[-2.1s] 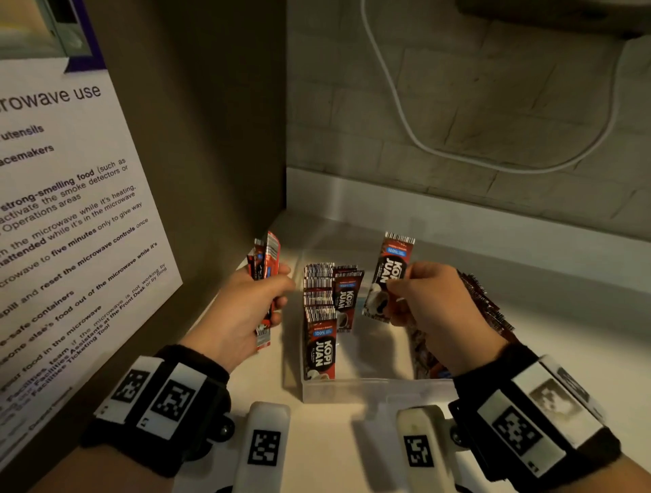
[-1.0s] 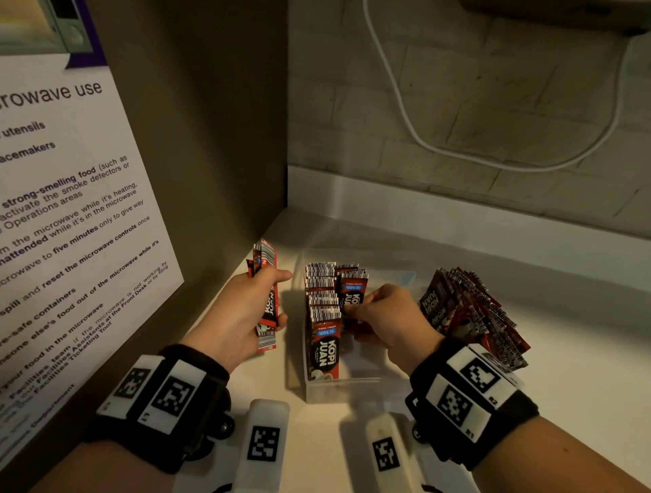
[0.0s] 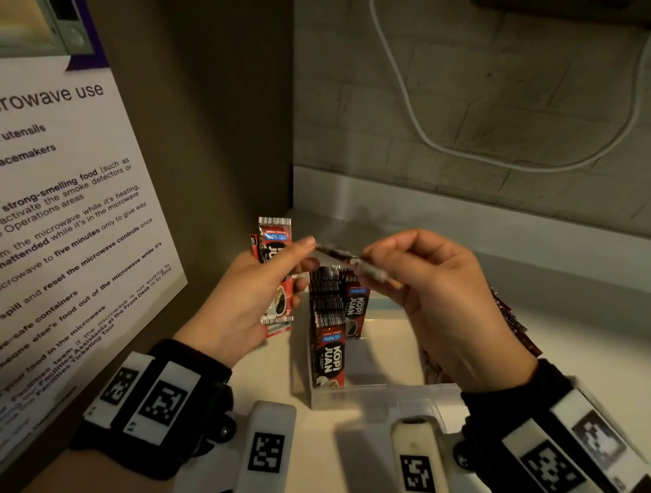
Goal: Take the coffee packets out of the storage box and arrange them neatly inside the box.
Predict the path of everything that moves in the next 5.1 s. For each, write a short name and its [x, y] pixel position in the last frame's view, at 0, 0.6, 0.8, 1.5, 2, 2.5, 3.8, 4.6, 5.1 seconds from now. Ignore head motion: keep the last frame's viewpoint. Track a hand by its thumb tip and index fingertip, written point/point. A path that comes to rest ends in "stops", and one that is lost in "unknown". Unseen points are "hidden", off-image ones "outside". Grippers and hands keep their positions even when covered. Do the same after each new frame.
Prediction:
red and black coffee packet: [351, 260] [389, 285] [381, 308] [361, 308] [354, 307] [355, 307] [355, 315] hidden hidden
red and black coffee packet: hidden hidden hidden hidden hidden hidden [342, 278] [406, 282] [417, 300]
small bunch of coffee packets: [275, 276] [271, 278] [274, 304] [282, 315] [283, 315] [283, 315] [278, 284] [280, 322] [277, 321]
left hand: [316, 240]/[311, 248] [299, 246]/[299, 254] [304, 298]/[299, 295] [311, 319]/[310, 304] [312, 317]/[311, 303] [310, 318]/[312, 307] [328, 274]/[322, 256] [313, 316]/[307, 304] [332, 286]/[313, 298]
right hand: [371, 251]/[378, 249] [390, 287]/[390, 284] [384, 316]/[374, 307] [355, 315]/[365, 306] [352, 318]/[353, 321] [345, 316]/[351, 321] [365, 259]/[367, 264] [401, 290]/[405, 284] [420, 289]/[411, 288]

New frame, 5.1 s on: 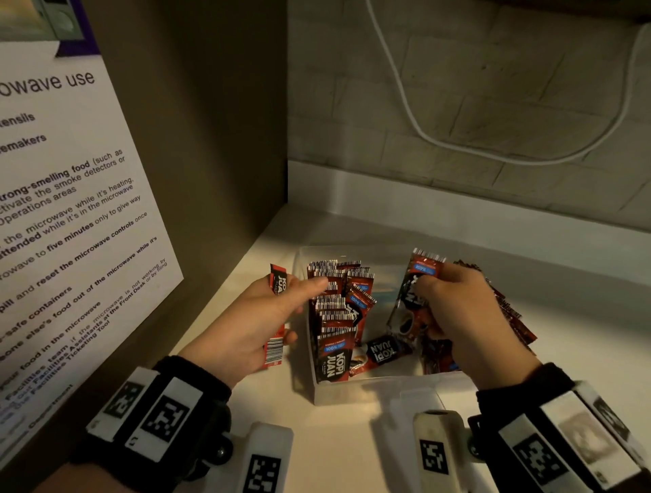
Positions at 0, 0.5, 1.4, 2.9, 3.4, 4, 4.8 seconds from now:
red and black coffee packet: [415, 292] [375, 302] [349, 289] [354, 297] hidden hidden hidden
small bunch of coffee packets: [276, 315] [286, 334] [292, 340] stops
left hand: [331, 279]/[312, 292] [335, 372]/[336, 308] [321, 355]/[335, 315] [320, 347]/[335, 311] [320, 347]/[333, 308] [319, 345]/[332, 307] [320, 345]/[332, 314]
right hand: [418, 281]/[408, 280] [369, 312]/[369, 312] [339, 284]/[341, 284] [382, 335]/[393, 324] [381, 317]/[386, 270] [359, 309]/[378, 298] [350, 306]/[354, 307]

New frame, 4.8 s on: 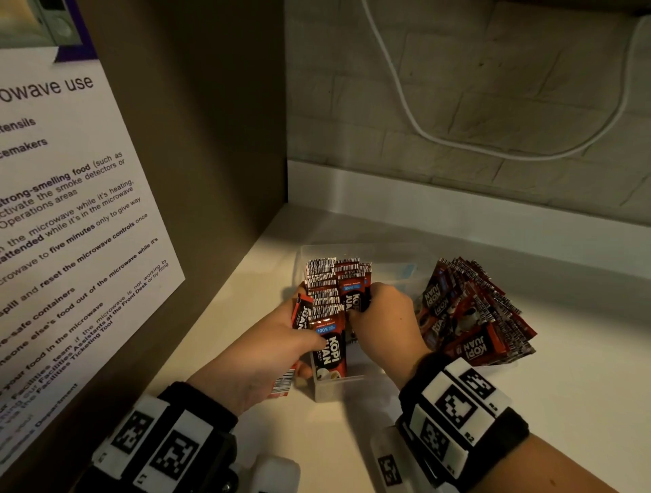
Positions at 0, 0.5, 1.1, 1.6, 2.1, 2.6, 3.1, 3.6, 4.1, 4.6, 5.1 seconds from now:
small bunch of coffee packets: [294, 341] [295, 341] [293, 342] [275, 327] [307, 277] [380, 308] [353, 316] [354, 317] stops
left hand: [321, 343]/[332, 312] [321, 343]/[333, 312] [321, 346]/[333, 319] [316, 285]/[316, 288] [317, 247]/[328, 237] [337, 359]/[324, 281] [321, 355]/[337, 295] [322, 361]/[332, 291] [361, 273]/[351, 208] [508, 381]/[439, 254] [487, 362]/[435, 266]
right hand: [351, 304]/[354, 305] [342, 308]/[347, 304] [345, 311]/[348, 319] [358, 310]/[368, 297] [303, 279]/[310, 270] [388, 299]/[388, 300] [352, 313]/[363, 312] [349, 322]/[366, 313] [391, 266]/[405, 268] [511, 264]/[508, 240] [479, 304]/[476, 247]

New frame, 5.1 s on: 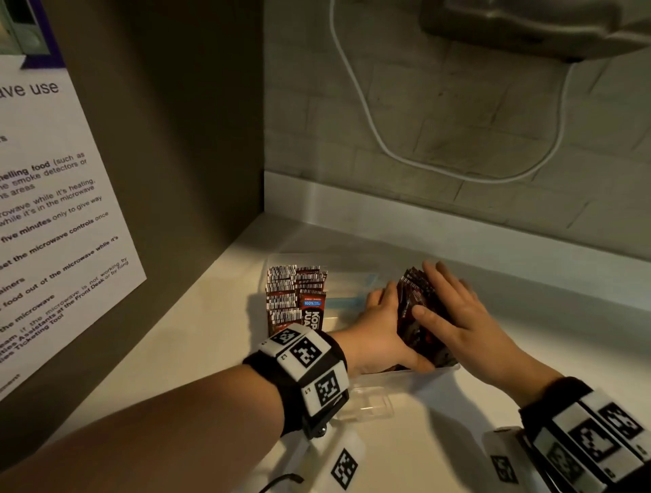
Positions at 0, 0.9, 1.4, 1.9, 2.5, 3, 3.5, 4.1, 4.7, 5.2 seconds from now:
thick bunch of coffee packets: [409, 317] [404, 322] [395, 324] [402, 327] [396, 327] [378, 322] [360, 315] [321, 265] [340, 312] [319, 288]
red and black coffee packet: hidden hidden [360, 294] [333, 305] [333, 305] hidden hidden hidden hidden hidden
large loose pile of coffee packets: [429, 317] [429, 319] [426, 319] [430, 317] [426, 318] [431, 321] [408, 318] [425, 309] [425, 309] [402, 335]
left hand: [432, 367]/[392, 276] [419, 368]/[410, 315] [417, 348]/[413, 317] [423, 356]/[417, 311] [422, 332]/[415, 309] [407, 314]/[400, 295] [389, 298]/[380, 289] [336, 229]/[330, 241] [369, 300]/[355, 287] [339, 255]/[338, 249]
right hand: [420, 310]/[425, 259] [420, 309]/[409, 276] [422, 313]/[410, 286] [419, 325]/[414, 315] [429, 339]/[431, 337] [446, 286]/[442, 286] [414, 312]/[396, 310] [356, 338]/[343, 339] [378, 320]/[374, 327] [370, 311]/[358, 282]

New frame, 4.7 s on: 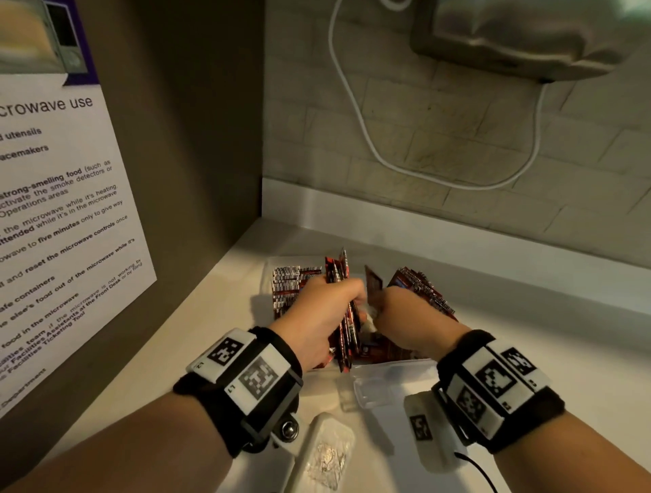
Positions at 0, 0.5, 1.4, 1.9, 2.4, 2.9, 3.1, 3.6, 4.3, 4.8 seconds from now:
thick bunch of coffee packets: [343, 309] [323, 286] [344, 321] [346, 326] [352, 324] [353, 323] [354, 322] [356, 323] stops
large loose pile of coffee packets: [419, 303] [400, 329] [410, 306] [401, 312] [406, 312] stops
left hand: [370, 296]/[355, 286] [342, 255]/[341, 250] [366, 302]/[360, 302] [368, 304]/[362, 298] [374, 303]/[365, 302] [377, 303]/[365, 301] [380, 301]/[367, 301] [385, 306]/[375, 303] [383, 306]/[378, 304] [385, 302]/[379, 300]
right hand: [377, 317]/[373, 323] [369, 307]/[358, 281] [378, 341]/[357, 348] [388, 352]/[381, 348] [395, 347]/[394, 343] [402, 339]/[396, 345] [405, 340]/[402, 344] [398, 344]/[382, 351] [402, 351]/[398, 357] [391, 351]/[384, 359]

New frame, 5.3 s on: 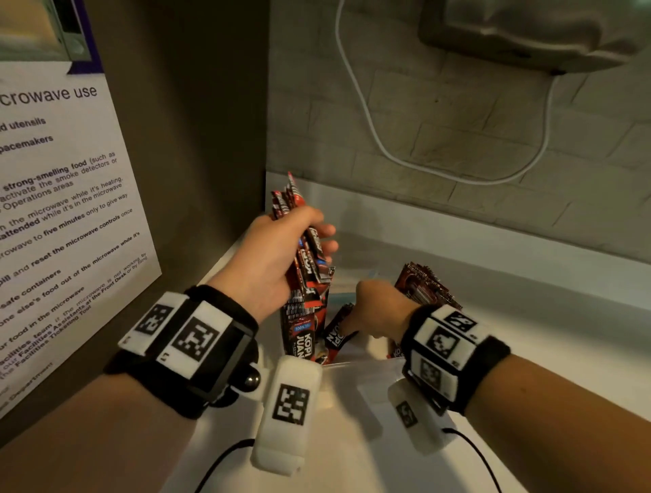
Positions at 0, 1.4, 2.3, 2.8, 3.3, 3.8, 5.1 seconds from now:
thick bunch of coffee packets: [303, 244] [255, 333] [255, 331] [250, 259] [301, 242] [300, 260] [222, 242]
red and black coffee packet: [337, 331] [323, 313] [322, 314] [316, 315] hidden hidden hidden
red and black coffee packet: hidden hidden hidden hidden [313, 218] [372, 211] [324, 318]
left hand: [325, 215]/[327, 219] [292, 333]/[286, 304] [292, 329]/[288, 298] [277, 225]/[277, 222] [334, 239]/[333, 234] [333, 244]/[335, 246] [222, 204]/[236, 214]
right hand: [342, 327]/[361, 323] [319, 310]/[314, 310] [316, 317]/[311, 307] [341, 259]/[343, 255] [316, 257]/[309, 243] [354, 230]/[365, 212] [327, 326]/[334, 322]

